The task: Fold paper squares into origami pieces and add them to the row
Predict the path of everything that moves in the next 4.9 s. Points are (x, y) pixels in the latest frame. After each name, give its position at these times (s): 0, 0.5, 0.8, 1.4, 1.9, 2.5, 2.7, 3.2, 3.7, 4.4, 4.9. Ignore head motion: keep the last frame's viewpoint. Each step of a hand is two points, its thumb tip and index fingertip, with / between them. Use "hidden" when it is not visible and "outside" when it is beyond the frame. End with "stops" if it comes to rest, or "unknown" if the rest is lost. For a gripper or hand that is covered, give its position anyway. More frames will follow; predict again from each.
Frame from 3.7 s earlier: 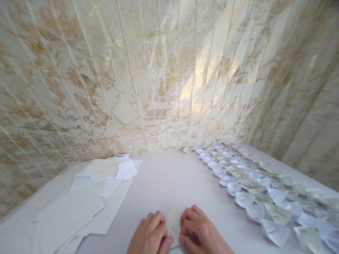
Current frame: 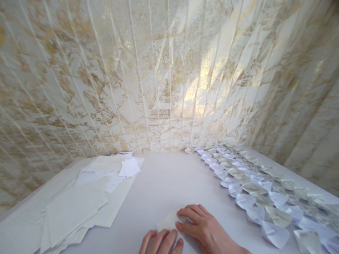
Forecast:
off-white folded origami paper: (169, 224) (175, 222) (173, 220) (173, 221) (175, 215) (173, 218) (172, 217) (174, 218) (169, 219) (167, 218) (173, 219)
right hand: (185, 236)/(176, 232) (197, 213)/(183, 212) (189, 223)/(168, 200) (187, 215)/(175, 213) (189, 223)/(174, 214) (185, 226)/(175, 220) (180, 221)/(174, 223) (179, 220)/(180, 226) (175, 220)/(174, 223) (171, 219)/(172, 215) (193, 217)/(182, 209)

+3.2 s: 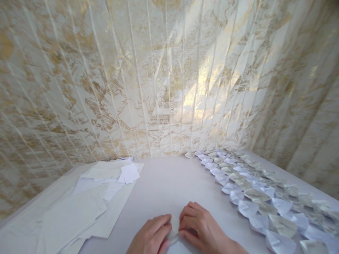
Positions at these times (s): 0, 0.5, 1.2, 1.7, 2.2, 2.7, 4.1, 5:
off-white folded origami paper: (175, 227) (169, 228) (167, 227) (173, 228) (173, 212) (172, 221) (167, 219) (174, 217)
left hand: (166, 239)/(172, 229) (160, 232)/(161, 238) (161, 227)/(161, 228) (156, 234)/(171, 210) (169, 222)/(168, 218) (160, 237)/(166, 236) (159, 219)/(162, 223) (165, 227)/(169, 226)
right hand: (180, 230)/(180, 236) (175, 229)/(174, 233) (172, 229)/(172, 224) (194, 226)/(183, 217) unknown

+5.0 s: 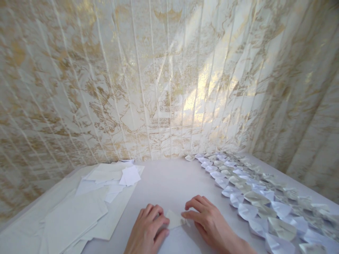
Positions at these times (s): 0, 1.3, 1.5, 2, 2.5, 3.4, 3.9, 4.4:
off-white folded origami paper: (174, 219) (178, 222) (174, 225) (173, 224) (179, 231) (173, 220) (177, 221) (179, 222)
left hand: (166, 230)/(169, 228) (177, 220)/(174, 209) (171, 217)/(168, 209) (173, 218)/(170, 229) (178, 226)/(172, 237) (172, 218)/(170, 231) (177, 225)/(175, 229) (166, 214)/(169, 206)
right hand: (195, 218)/(181, 221) (182, 221)/(167, 211) (178, 220)/(165, 218) (182, 226)/(170, 212) (180, 218)/(182, 229) (186, 243)/(172, 237) (178, 226)/(180, 219) (184, 220)/(183, 228)

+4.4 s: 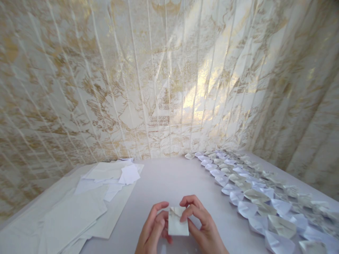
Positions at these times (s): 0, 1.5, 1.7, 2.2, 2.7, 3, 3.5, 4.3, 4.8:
off-white folded origami paper: (178, 221) (177, 220) (176, 218) (177, 219) (182, 222) (181, 223) (176, 213) stops
left hand: (165, 213)/(168, 205) (174, 218)/(172, 233) (173, 217)/(171, 231) (174, 217)/(169, 233) (176, 224)/(172, 233) (174, 220)/(172, 235) (167, 210)/(168, 222) (171, 219)/(173, 207) (172, 218)/(170, 216)
right hand: (183, 218)/(182, 227) (176, 219)/(181, 229) (177, 218)/(179, 227) (181, 210)/(186, 224) (182, 212)/(185, 221) (183, 209)/(185, 221) (183, 208)/(182, 217) (181, 227)/(173, 210) (180, 218)/(174, 215)

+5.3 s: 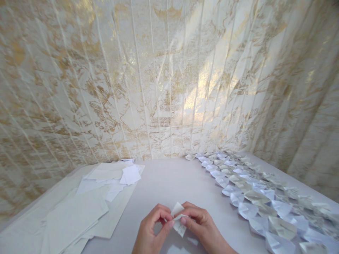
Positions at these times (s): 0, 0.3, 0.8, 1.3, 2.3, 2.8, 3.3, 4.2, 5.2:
left hand: (174, 219)/(171, 226) (173, 218)/(169, 227) (173, 216)/(169, 215) (175, 219)/(169, 233) (176, 220)/(167, 237) (171, 211)/(166, 232) (177, 215)/(181, 219) (176, 215)/(180, 227) (178, 219)/(180, 230)
right hand: (180, 218)/(175, 224) (182, 213)/(186, 220) (181, 214)/(186, 216) (175, 225)/(178, 227) (177, 220)/(182, 231) (181, 216)/(178, 218) (175, 234)/(176, 230) (179, 217)/(183, 229) (178, 216)/(185, 223)

